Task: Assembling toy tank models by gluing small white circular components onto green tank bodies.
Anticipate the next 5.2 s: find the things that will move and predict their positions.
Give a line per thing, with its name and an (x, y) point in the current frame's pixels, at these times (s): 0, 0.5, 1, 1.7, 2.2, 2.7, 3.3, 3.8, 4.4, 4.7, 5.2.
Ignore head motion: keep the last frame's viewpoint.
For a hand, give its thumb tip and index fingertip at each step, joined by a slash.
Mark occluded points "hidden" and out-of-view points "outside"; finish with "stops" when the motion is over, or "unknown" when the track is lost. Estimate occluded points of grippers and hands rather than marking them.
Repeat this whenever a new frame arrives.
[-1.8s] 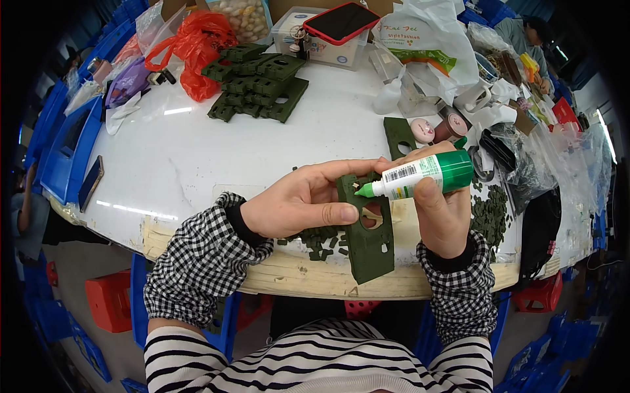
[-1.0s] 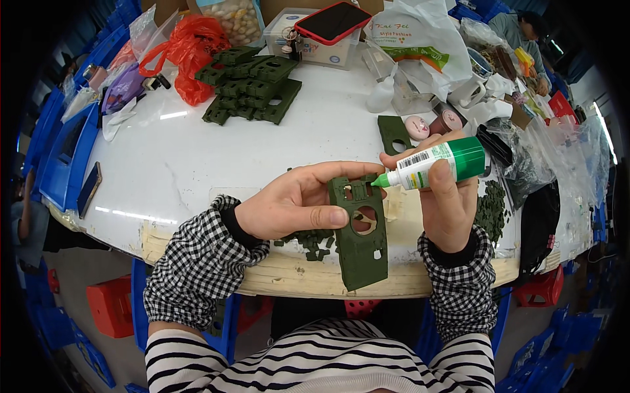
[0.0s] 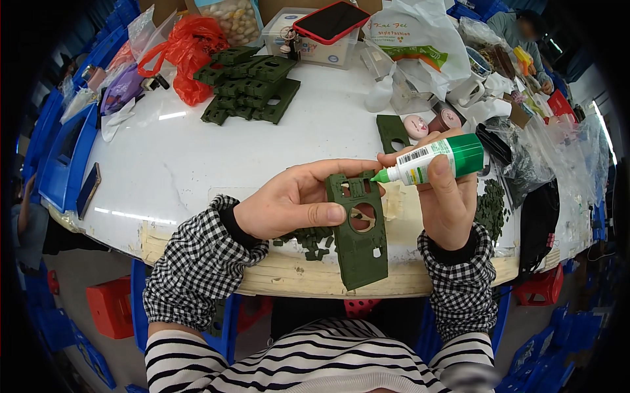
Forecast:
white and green glue bottle: (432, 161) (434, 161) (432, 163) (446, 150) (452, 142) (452, 135) (455, 139) (445, 129) (449, 148) (447, 150) (446, 153)
green toy tank body: (357, 229) (357, 228) (358, 228) (351, 221) (306, 138) (251, 150) (176, 163) stops
green toy tank body: (264, 68) (264, 68) (264, 68) (264, 68) (264, 68) (264, 68) (265, 68) (292, 67) (361, 161) stops
right hand: (442, 154)/(424, 144) (444, 152)/(426, 146) (441, 155)/(426, 151) (469, 135)/(444, 125) (484, 138)/(453, 124) (476, 134)/(451, 118) (480, 124)/(457, 116) (450, 126)/(440, 112) (449, 151)/(443, 126) (439, 155)/(437, 129) (436, 157)/(433, 133)

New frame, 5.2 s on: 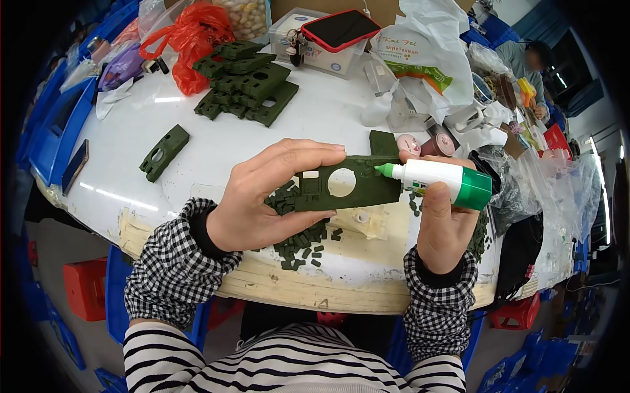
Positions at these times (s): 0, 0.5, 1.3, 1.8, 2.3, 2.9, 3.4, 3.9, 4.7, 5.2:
white and green glue bottle: (437, 181) (441, 181) (438, 181) (454, 175) (402, 206) (399, 206) (399, 207) (398, 209) (422, 194) (420, 195)
green toy tank body: (349, 181) (349, 181) (349, 180) (338, 195) (341, 251) (340, 251) (338, 252) stops
right hand: (426, 185)/(426, 159) (442, 184)/(433, 158) (439, 184)/(434, 154) (474, 176)/(452, 149) (389, 222)/(383, 188) (388, 220)/(382, 187) (391, 225)/(381, 189) (388, 225)/(380, 193) (422, 200)/(408, 181) (419, 200)/(408, 181)

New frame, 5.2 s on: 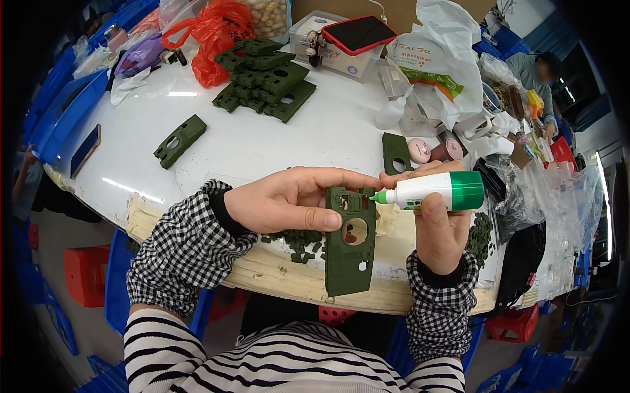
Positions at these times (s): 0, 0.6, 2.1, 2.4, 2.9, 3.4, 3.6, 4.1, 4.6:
white and green glue bottle: (431, 193) (433, 194) (455, 171) (455, 172) (456, 161) (447, 173) stops
green toy tank body: (350, 241) (349, 240) (200, 149) (204, 145) stops
green toy tank body: (254, 47) (254, 47) (254, 47) (254, 47) (279, 32) (367, 172) stops
right hand: (431, 196)/(419, 180) (435, 199)/(419, 182) (469, 167)/(461, 142) (471, 166)/(455, 154) (467, 156)/(453, 149) (446, 174)/(443, 151) (443, 173)/(442, 147) stops

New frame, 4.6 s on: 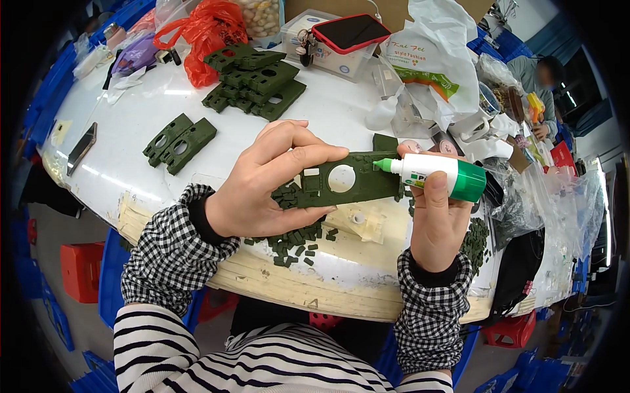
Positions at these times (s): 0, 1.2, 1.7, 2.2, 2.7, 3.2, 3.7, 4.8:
white and green glue bottle: (433, 174) (432, 174) (433, 173) (431, 173) (440, 168) (408, 199) (400, 201) (400, 202)
green toy tank body: (349, 178) hidden hidden (350, 177) (347, 168) (340, 243) (338, 247) (336, 246)
right hand: (431, 173)/(430, 152) (430, 173)/(437, 146) (435, 169)/(436, 145) (432, 171)/(433, 149) (459, 164)/(436, 146) (411, 210)/(396, 175) (391, 212)/(385, 185) (392, 213)/(382, 184)

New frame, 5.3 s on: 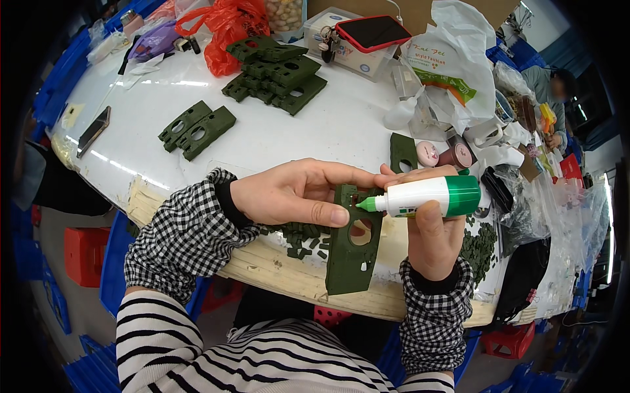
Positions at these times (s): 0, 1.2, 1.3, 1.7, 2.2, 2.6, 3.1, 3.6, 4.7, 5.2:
white and green glue bottle: (423, 197) (438, 189) (438, 189) (441, 189) (439, 191) (443, 188) (473, 176) (470, 171) stops
green toy tank body: (352, 240) (352, 238) (352, 238) (351, 238) (350, 237) (350, 237) (269, 128) (240, 143) (244, 147) (244, 147)
left hand: (351, 216)/(386, 185) (348, 212)/(384, 183) (349, 213)/(385, 181) (349, 210)/(388, 178) (350, 209)/(388, 180) (349, 209)/(386, 177) (244, 135)/(235, 96) (235, 159)/(217, 116) (303, 258)/(311, 167) (315, 221)/(328, 160)
right hand: (424, 203)/(408, 180) (448, 185)/(426, 171) (448, 186)/(425, 171) (456, 186)/(427, 174) (446, 191)/(424, 175) (465, 184)/(429, 175) (494, 174)/(472, 152) (488, 168)/(470, 152) (491, 167)/(473, 152) (485, 164)/(470, 148)

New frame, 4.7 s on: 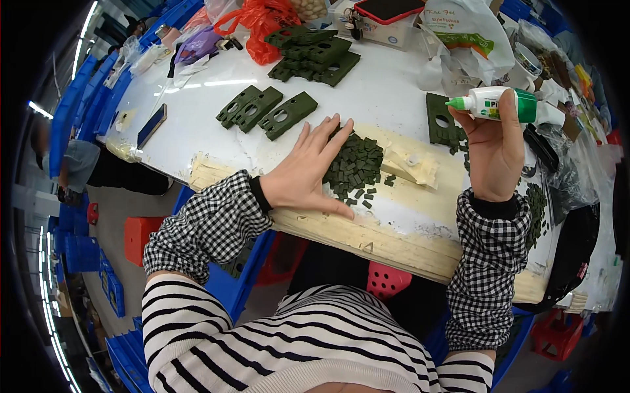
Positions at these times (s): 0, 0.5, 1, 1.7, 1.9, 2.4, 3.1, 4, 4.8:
white and green glue bottle: (493, 104) (491, 103) (493, 102) (498, 103) (497, 103) (500, 107) (478, 108) stops
green toy tank body: (314, 37) (314, 37) (314, 37) (322, 34) (320, 32) (390, 81) (406, 109) hidden (406, 109)
left hand: (351, 213)/(352, 126) (360, 175)/(365, 117) (395, 178)/(406, 149) (324, 38)/(310, 31) (318, 37)/(306, 30) (376, 105)/(370, 67) (388, 137)/(391, 99) unknown
right hand: (510, 99)/(491, 88) (504, 96)/(487, 85) (504, 94)/(491, 85) (510, 94)/(493, 85) (511, 94)/(493, 86) (516, 106)/(496, 91) (471, 106)/(473, 92) stops

